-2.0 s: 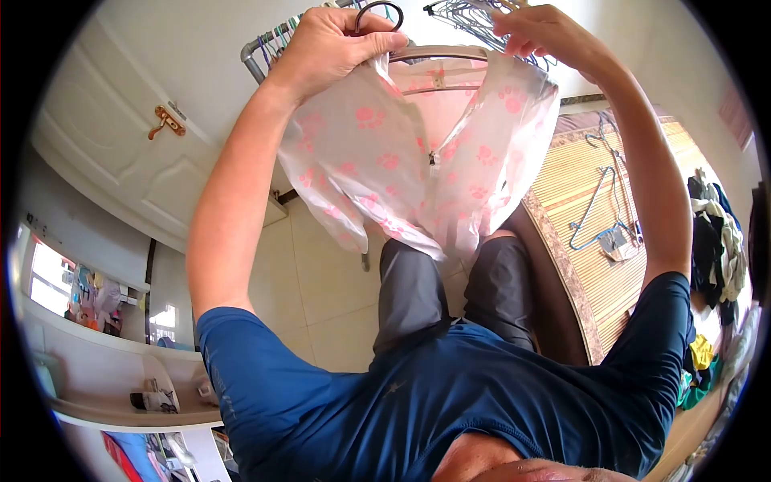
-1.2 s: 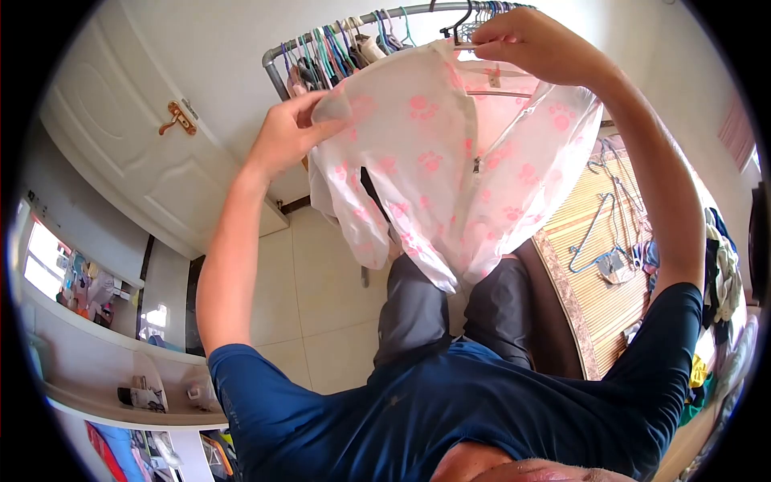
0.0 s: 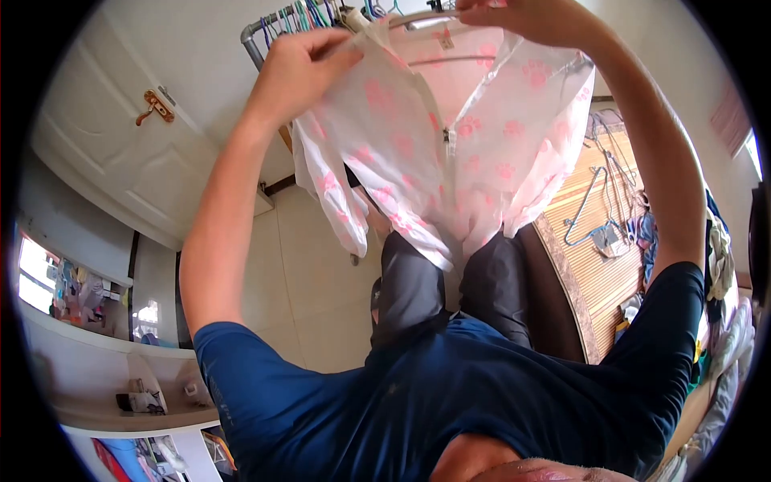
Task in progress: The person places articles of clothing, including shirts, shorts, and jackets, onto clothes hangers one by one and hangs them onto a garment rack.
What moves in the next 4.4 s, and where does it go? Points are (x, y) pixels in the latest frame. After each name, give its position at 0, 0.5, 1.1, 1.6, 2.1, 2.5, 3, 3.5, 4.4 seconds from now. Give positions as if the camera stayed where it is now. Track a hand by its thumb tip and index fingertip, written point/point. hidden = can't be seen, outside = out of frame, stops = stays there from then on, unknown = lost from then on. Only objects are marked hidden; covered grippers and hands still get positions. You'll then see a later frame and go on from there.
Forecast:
white jacket with pink paw prints: (441, 139) (450, 143) (462, 149) (492, 175) (483, 167) (481, 162) (480, 155) (474, 164) (459, 163)
clothes hanger with black hook: (440, 18) (458, 31) (479, 47) (537, 90) (517, 77) (514, 76) (497, 67) (489, 72) (475, 75)

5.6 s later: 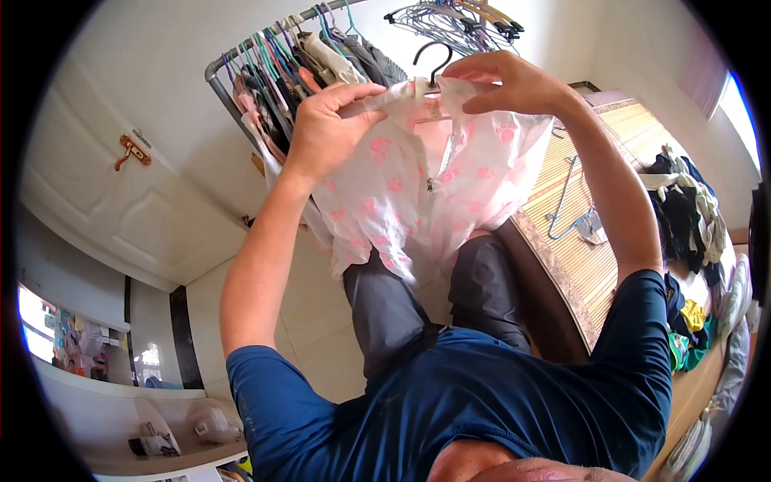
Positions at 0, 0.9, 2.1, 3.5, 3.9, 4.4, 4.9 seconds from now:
white jacket with pink paw prints: (428, 178) (455, 133) (476, 95) (433, 91) (430, 98) (421, 113) (415, 126)
clothes hanger with black hook: (432, 89) (479, 17) hidden (361, 4) (360, 7) (360, 7) hidden
left hand: (383, 114)/(382, 91) (370, 82)/(349, 42) (393, 247)/(387, 236) (389, 255)/(389, 252) (390, 253)/(390, 251) (401, 250)/(402, 248) (404, 252)/(405, 249)
right hand: (467, 102)/(447, 72) (555, 57)/(556, 51) outside (384, 17)/(392, 19) (386, 39)/(403, 25) (387, 69)/(410, 44) (416, 193)/(418, 170)

